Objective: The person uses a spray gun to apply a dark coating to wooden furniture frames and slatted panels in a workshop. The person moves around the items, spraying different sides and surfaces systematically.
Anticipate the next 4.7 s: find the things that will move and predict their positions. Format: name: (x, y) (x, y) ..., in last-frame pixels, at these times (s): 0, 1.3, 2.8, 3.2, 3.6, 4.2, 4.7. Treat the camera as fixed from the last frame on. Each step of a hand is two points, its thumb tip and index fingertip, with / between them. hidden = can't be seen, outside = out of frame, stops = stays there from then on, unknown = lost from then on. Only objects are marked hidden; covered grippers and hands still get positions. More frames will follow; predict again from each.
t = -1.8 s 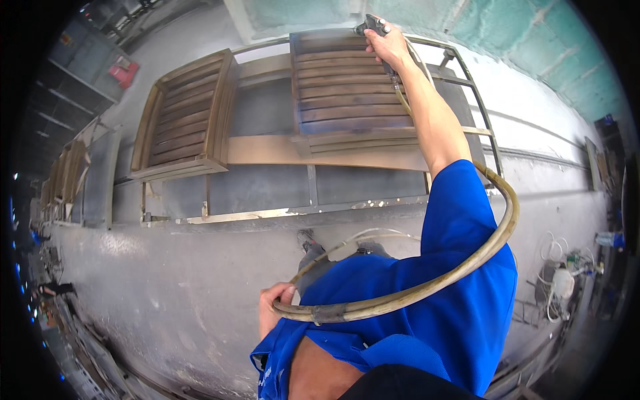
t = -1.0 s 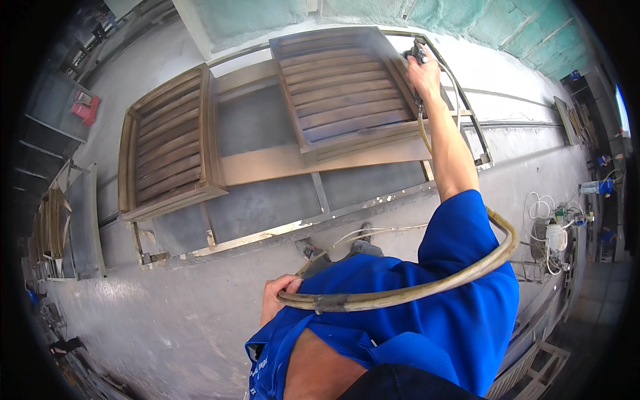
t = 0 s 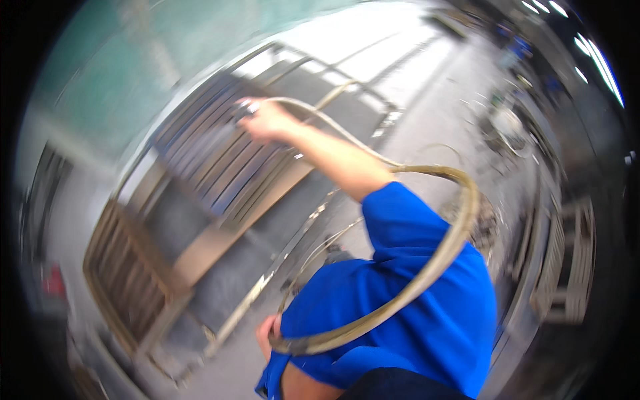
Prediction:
metal spray gun: (245, 110) (273, 108) (216, 122) (178, 91) (283, 73) (316, 25) (283, 60)
yellowish spray hose bundle: (385, 313) (429, 347) outside (401, 357) (438, 298) (466, 225) (446, 173)
left hand: (279, 318)/(282, 319) (283, 322)/(284, 321) (279, 333)/(282, 335) (279, 335)/(283, 339) (288, 306)/(287, 305) (352, 294)/(349, 286) (381, 279)/(371, 278)
right hand: (242, 123)/(237, 106) (268, 122)/(273, 115) (219, 123)/(212, 133) (185, 95)/(173, 98) (295, 79)/(266, 82) (325, 35)/(304, 29) (285, 67)/(267, 56)

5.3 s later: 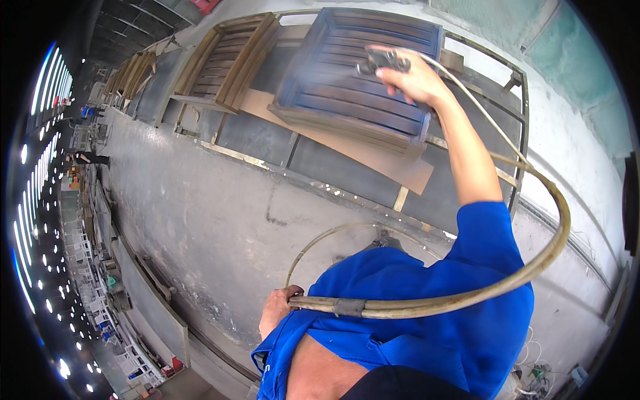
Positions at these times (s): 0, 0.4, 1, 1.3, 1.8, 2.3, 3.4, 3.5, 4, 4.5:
metal spray gun: (385, 62) outside (268, 89) (254, 87) (287, 11) (272, 70) (279, 45) (285, 29) (221, 33) (199, 58)
yellowish spray hose bundle: (425, 307) (415, 295) (338, 351) (310, 282) (295, 233) (333, 246) (312, 247) (298, 240) (252, 211) (260, 180)
left hand: (302, 302)/(299, 293) (296, 303)/(295, 294) (238, 282)/(239, 278) (219, 270)/(222, 265) (211, 248)/(213, 244) (221, 229)/(224, 224) (212, 229)/(215, 219) (206, 228)/(210, 219) (191, 220)/(193, 218) (190, 212)/(193, 208)
right hand: (378, 70)/(368, 47) outside (257, 106)/(255, 74) (249, 98)/(248, 79) (280, 20)/(284, 7) (263, 79)/(265, 63) (272, 54)/(276, 39) (275, 38)/(284, 22) (215, 39)/(220, 27) (196, 62)/(196, 53)

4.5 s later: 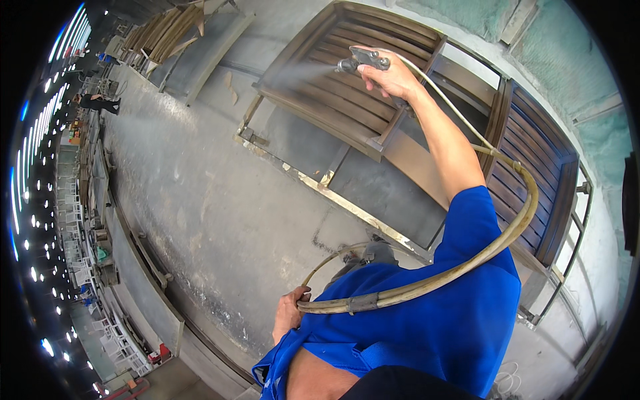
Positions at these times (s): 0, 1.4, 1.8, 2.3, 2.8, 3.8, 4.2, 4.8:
metal spray gun: (365, 60) (400, 45) (376, 17) (402, 20) (477, 53) (441, 33) (410, 70) (448, 16)
yellowish spray hose bundle: (430, 284) (315, 267) (279, 247) (255, 267) (283, 337) (163, 290) (123, 253) (152, 278)
left hand: (308, 297)/(308, 290) (240, 223)/(243, 222) (214, 203)/(218, 202) (218, 203)/(223, 202) (249, 207)/(253, 207) (246, 190)/(250, 192) (244, 182)/(247, 184) (242, 190)/(244, 192)
right hand: (361, 65)/(355, 46) (384, 46)/(402, 36) (363, 21)/(383, 9) (386, 24)/(408, 14) (477, 62)/(473, 41) (438, 39)/(438, 34) (402, 79)/(409, 78) (445, 23)/(447, 21)

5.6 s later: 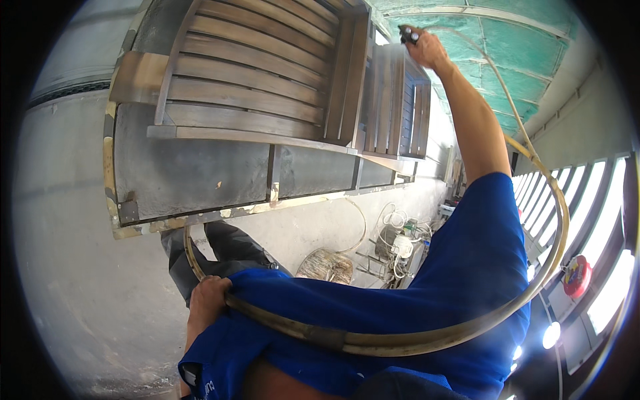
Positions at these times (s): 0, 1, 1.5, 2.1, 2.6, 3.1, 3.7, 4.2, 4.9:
metal spray gun: (409, 35) (474, 174) (437, 104) (459, 147) (459, 135) (459, 128) (491, 192) (463, 173) (469, 143)
yellowish spray hose bundle: (410, 344) (368, 372) (406, 295) (406, 332) (393, 330) (386, 351) outside (338, 360) (362, 314)
left hand: (225, 291)/(227, 289) (237, 278)/(231, 276) (289, 275)/(289, 273) (303, 268)/(301, 264) (280, 270)/(283, 265) (262, 269)/(264, 267) (240, 281)/(241, 276) (216, 297)/(215, 288) (248, 304)/(249, 297)
right hand: (404, 39)/(401, 25) (469, 179)/(473, 163) (438, 110)/(434, 96) (459, 152)/(454, 140) (454, 138)/(454, 142) (455, 133)/(456, 139) (484, 198)/(483, 199) (456, 180)/(460, 159) (463, 144)/(468, 128)

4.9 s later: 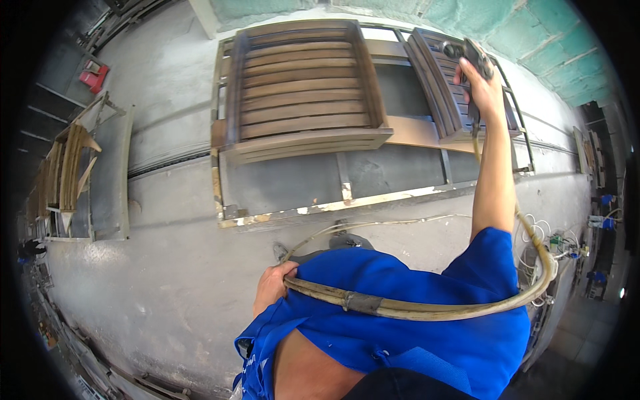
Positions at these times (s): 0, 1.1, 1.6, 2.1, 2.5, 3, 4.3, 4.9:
metal spray gun: (472, 57) (363, 73) (340, 64) (307, 82) (321, 92) (357, 87) (298, 26) (283, 25)
yellowish spray hose bundle: (430, 312) (297, 345) (295, 344) (291, 360) (293, 368) (282, 393) (254, 373) (110, 310)
left hand: (294, 272)/(297, 267) (208, 284)/(211, 282) (214, 283)/(217, 282) (209, 280)/(213, 278) (209, 278)/(212, 275) (205, 279)/(208, 276) (186, 250)/(190, 246) (154, 213)/(156, 214)
right hand: (459, 60)/(461, 44) (350, 78)/(365, 64) (324, 69)/(339, 54) (294, 94)/(307, 76) (306, 103)/(313, 101) (342, 96)/(347, 106) (301, 30)/(291, 23) (282, 32)/(280, 27)

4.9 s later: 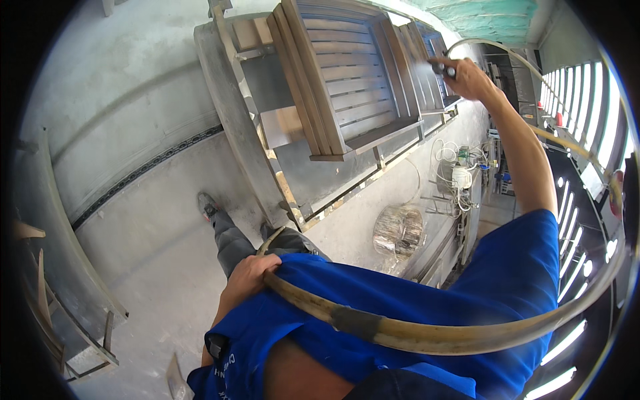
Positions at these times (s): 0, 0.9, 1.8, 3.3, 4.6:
metal spray gun: (443, 68) (457, 48) (448, 84) (222, 48) (218, 178)
yellowish spray hose bundle: (435, 339) (427, 295) (421, 314) (115, 303) (101, 316)
left hand: (276, 266)/(276, 265) (277, 268)/(276, 263) (285, 256)/(282, 254) (64, 235)/(68, 233) (83, 156)/(88, 153)
right hand: (445, 77)/(429, 58) (454, 54)/(451, 34) (438, 88)/(440, 62) (206, 49)/(246, 32) (207, 175)/(244, 166)

